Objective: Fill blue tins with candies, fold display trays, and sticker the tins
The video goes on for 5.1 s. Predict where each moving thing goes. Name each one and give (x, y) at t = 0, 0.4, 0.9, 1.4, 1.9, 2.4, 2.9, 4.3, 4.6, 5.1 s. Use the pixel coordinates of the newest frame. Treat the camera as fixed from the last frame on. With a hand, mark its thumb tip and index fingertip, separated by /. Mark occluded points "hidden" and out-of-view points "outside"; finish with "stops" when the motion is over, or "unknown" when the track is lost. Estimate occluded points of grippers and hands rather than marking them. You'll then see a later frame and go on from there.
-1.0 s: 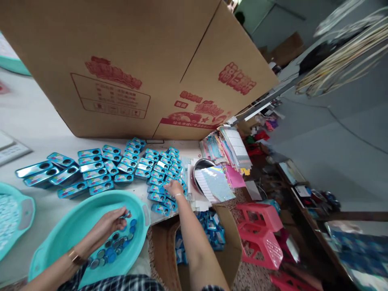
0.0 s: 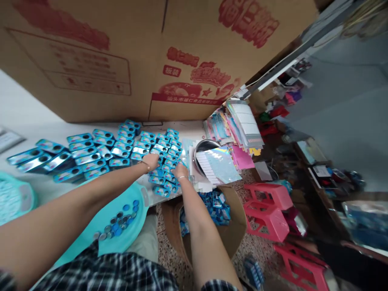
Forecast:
left hand: (161, 164)/(158, 160) (119, 211)/(125, 205) (127, 195)/(129, 195) (162, 180)/(160, 177) (151, 182)/(147, 181) (115, 218)/(121, 215) (122, 187)/(119, 191) (133, 164)/(132, 164) (102, 222)/(106, 214) (103, 206)/(106, 209)
right hand: (173, 171)/(177, 170) (125, 212)/(125, 210) (136, 199)/(136, 195) (173, 181)/(175, 177) (168, 183)/(170, 181) (119, 217)/(120, 214) (159, 161)/(161, 156) (114, 215)/(114, 212) (132, 186)/(131, 191) (143, 152)/(145, 149)

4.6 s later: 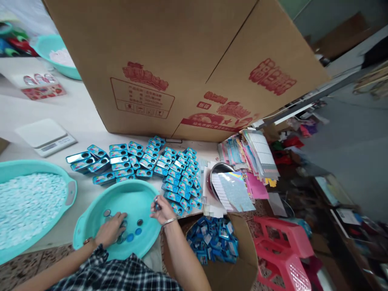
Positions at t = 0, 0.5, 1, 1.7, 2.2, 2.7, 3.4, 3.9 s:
left hand: (124, 225)/(127, 218) (128, 209)/(129, 213) (128, 195)/(133, 194) (145, 167)/(148, 162) (153, 162)/(150, 162) (153, 163)/(150, 160) (129, 163)/(129, 162) (129, 164)/(130, 161)
right hand: (157, 195)/(154, 200) (167, 164)/(169, 162) (173, 160)/(174, 163) (169, 160)/(169, 154) (169, 159)/(172, 156) (138, 225)/(135, 215) (155, 160)/(155, 156) unknown

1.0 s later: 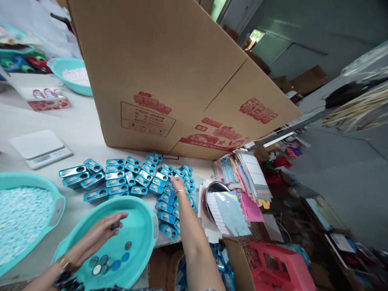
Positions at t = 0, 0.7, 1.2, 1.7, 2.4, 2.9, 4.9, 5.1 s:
left hand: (123, 214)/(128, 212) (143, 182)/(146, 178) (150, 178)/(148, 177) (151, 178)/(148, 175) (128, 178)/(127, 177) (127, 179)/(128, 176) (117, 236)/(112, 238) (110, 193)/(113, 192)
right hand: (171, 176)/(172, 180) (167, 176)/(167, 170) (167, 175)/(170, 172) (128, 249)/(125, 237) (153, 176)/(153, 171) unknown

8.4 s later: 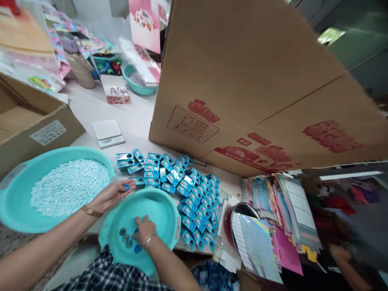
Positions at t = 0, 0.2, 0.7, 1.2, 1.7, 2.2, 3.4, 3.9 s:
left hand: (129, 189)/(134, 180) (150, 166)/(150, 162) (159, 153)/(156, 151) (155, 178)/(154, 178) (143, 236)/(134, 240) (138, 232)/(137, 233) (123, 211)/(126, 210) (134, 183)/(133, 178)
right hand: (136, 234)/(138, 219) (137, 234)/(138, 221) (142, 233)/(142, 221) (172, 168)/(172, 167) (169, 160)/(172, 157) (155, 161)/(156, 162) (149, 174)/(154, 172) (129, 242)/(126, 234)

